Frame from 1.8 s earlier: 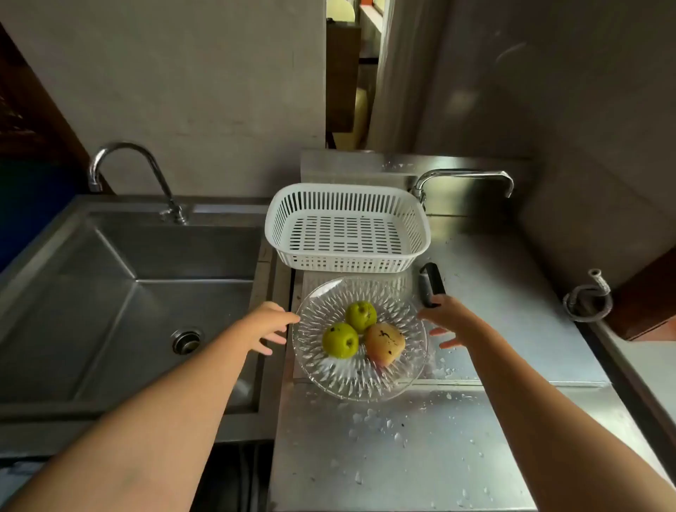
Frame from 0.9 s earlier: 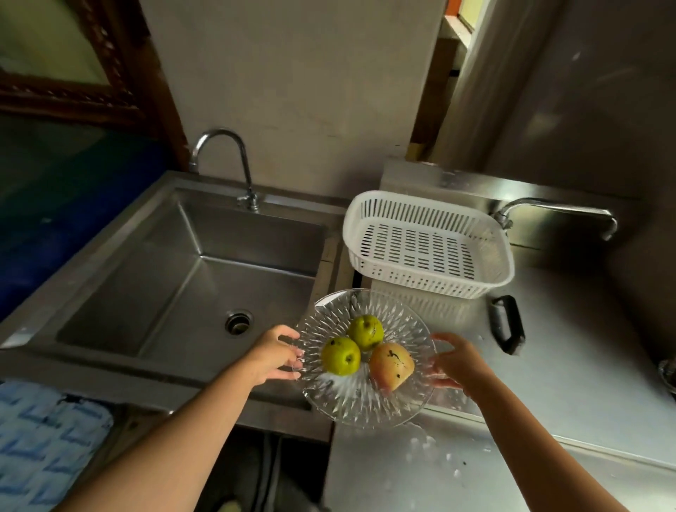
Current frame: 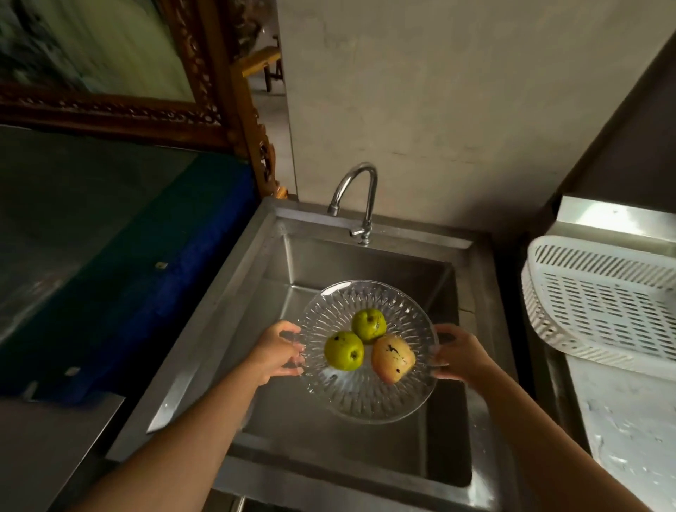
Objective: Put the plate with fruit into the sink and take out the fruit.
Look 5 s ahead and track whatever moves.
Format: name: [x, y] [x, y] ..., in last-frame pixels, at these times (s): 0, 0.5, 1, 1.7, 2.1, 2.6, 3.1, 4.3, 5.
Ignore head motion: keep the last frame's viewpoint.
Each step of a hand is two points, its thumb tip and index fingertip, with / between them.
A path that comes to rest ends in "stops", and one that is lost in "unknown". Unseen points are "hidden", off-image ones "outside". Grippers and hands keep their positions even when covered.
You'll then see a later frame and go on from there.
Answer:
clear glass plate: [368, 352] [352, 330] [341, 354] [339, 367] stops
larger green fruit: [344, 350] [335, 329] [326, 353] [323, 366] [324, 366] [320, 358] [301, 301] [302, 293] [302, 293]
smaller green fruit: [369, 324] [353, 314] [342, 343] [339, 356] [338, 352] [337, 347] [322, 296] stops
red-yellow apple: [393, 359] [370, 340] [354, 368] [352, 381] [353, 383] [353, 383] [353, 383] [347, 373] [321, 310]
left hand: [296, 356]/[302, 332] [300, 331]/[305, 318] [296, 355]/[304, 345] [297, 370]/[300, 358] [321, 370]/[312, 341] [328, 363]/[317, 351] [310, 304]/[299, 300] [343, 382]/[342, 357] [320, 316]/[318, 310]
right hand: [431, 361]/[427, 333] [399, 343]/[398, 319] [378, 365]/[379, 349] [372, 379]/[371, 359] [353, 355]/[359, 336] [336, 357]/[335, 340] [318, 302]/[325, 290] [351, 384]/[348, 359] [323, 315]/[326, 305]

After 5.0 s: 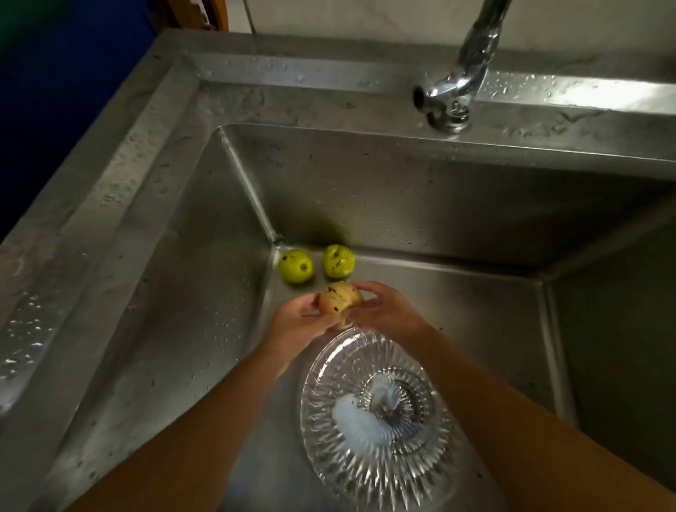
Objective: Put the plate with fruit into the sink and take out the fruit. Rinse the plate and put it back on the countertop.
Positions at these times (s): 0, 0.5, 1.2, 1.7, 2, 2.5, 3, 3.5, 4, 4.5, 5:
clear glass plate: [382, 414] [382, 414] [386, 416] [394, 395] [403, 348] [380, 309] [391, 329] [297, 246] [420, 202] [335, 279] [348, 276]
red-yellow apple: [340, 303] [325, 296] [317, 297] stops
chrome faucet handle: [436, 96] [436, 96] [436, 96] [436, 96] [436, 96] [467, 48] outside outside outside [443, 78] [436, 101]
left hand: [340, 319]/[334, 301] [320, 308]/[317, 295] [313, 406]/[318, 391] [300, 379]/[311, 354] [283, 342]/[286, 292] [238, 321]/[236, 266] [251, 338]/[247, 275] [113, 146]/[144, 72] [283, 297]/[284, 257] [200, 322]/[204, 278] [197, 318]/[209, 260]
right hand: [346, 318]/[350, 288] [332, 304]/[344, 281] [454, 394]/[448, 376] [494, 365]/[470, 342] [526, 304]/[507, 269] [481, 110]/[462, 98] [515, 217]/[499, 229] [449, 285]/[442, 247] [646, 78]/[642, 27] [444, 69]/[422, 65] [495, 261]/[472, 249]

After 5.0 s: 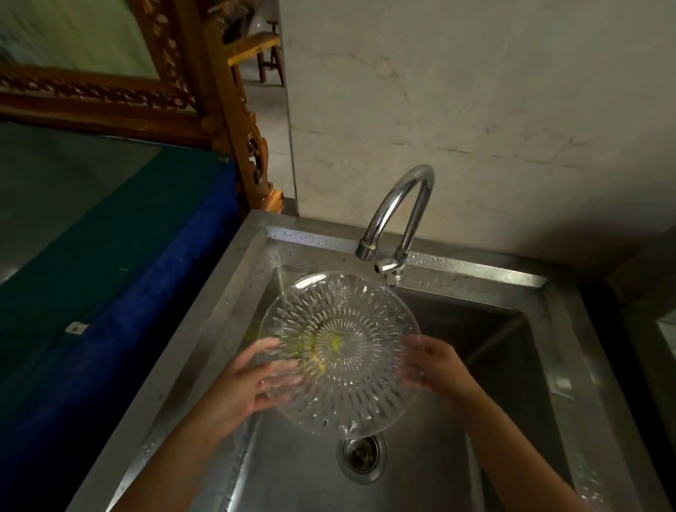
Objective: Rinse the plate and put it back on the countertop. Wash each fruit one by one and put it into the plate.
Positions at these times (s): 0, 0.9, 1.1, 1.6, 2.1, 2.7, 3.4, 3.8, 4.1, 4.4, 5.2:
clear glass plate: [340, 354] [379, 354] [411, 378] outside outside outside outside outside outside hidden hidden
left hand: [285, 366]/[285, 342] [306, 360]/[313, 328] [328, 377]/[329, 322] outside/[634, 458] outside outside outside outside [382, 493]/[372, 460] [284, 429]/[278, 416] [312, 367]/[307, 364]
right hand: [402, 351]/[395, 345] [455, 403]/[466, 376] [509, 436]/[522, 392] outside unknown

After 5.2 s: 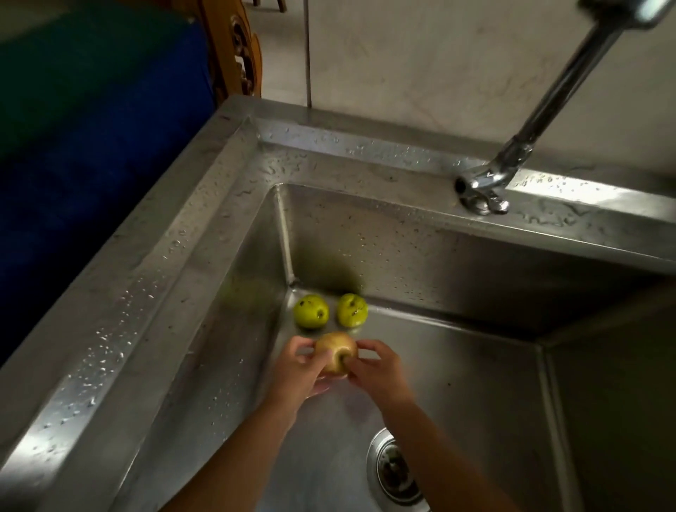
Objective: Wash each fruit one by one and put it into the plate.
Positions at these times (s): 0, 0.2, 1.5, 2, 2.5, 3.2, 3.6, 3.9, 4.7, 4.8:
red-yellow apple: [336, 353] [352, 346] [439, 283] [484, 269] [434, 259] [453, 228] [463, 265] outside hidden hidden
left hand: [331, 351]/[322, 346] [343, 336]/[333, 322] [439, 291]/[424, 253] [478, 248]/[463, 196] [414, 220]/[422, 258] [410, 191]/[494, 220] [481, 248]/[432, 220] unknown
right hand: [344, 364]/[348, 350] [375, 351]/[369, 338] [500, 193]/[478, 210] [502, 238]/[465, 345] [489, 246]/[455, 235] [521, 194]/[483, 150] [521, 218]/[496, 220] unknown

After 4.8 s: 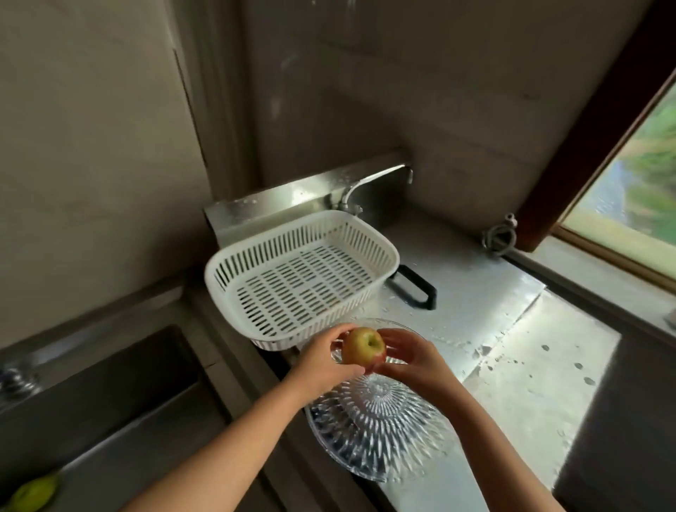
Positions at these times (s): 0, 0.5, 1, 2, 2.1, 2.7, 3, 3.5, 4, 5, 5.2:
left hand: [363, 372]/[359, 327] [373, 373]/[371, 330] [362, 354]/[352, 312] outside outside outside outside outside outside outside outside
right hand: [369, 373]/[373, 336] [382, 378]/[386, 344] [390, 361]/[398, 320] outside/[4, 504] outside outside outside outside outside outside outside

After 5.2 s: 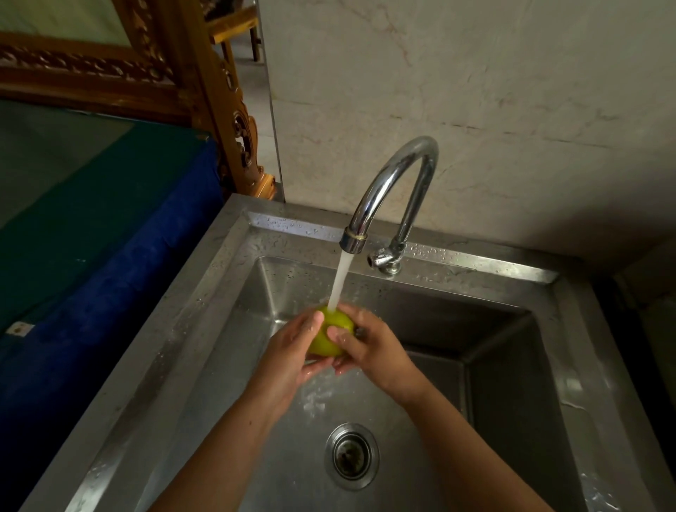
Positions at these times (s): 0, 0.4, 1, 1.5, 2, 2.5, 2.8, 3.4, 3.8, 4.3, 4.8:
larger green fruit: [332, 331] [326, 323] [328, 324] [330, 325] [484, 365] outside outside outside outside hidden hidden
left hand: [321, 313]/[331, 306] [317, 302]/[327, 307] [312, 308]/[326, 320] [313, 312]/[331, 327] [460, 357]/[460, 332] outside outside outside outside [295, 371]/[293, 358] [317, 339]/[310, 324]
right hand: [328, 331]/[324, 306] [332, 310]/[326, 301] [390, 261]/[387, 256] [388, 294]/[380, 269] [484, 387]/[471, 367] outside outside outside outside [342, 377]/[354, 343] [316, 347]/[322, 336]

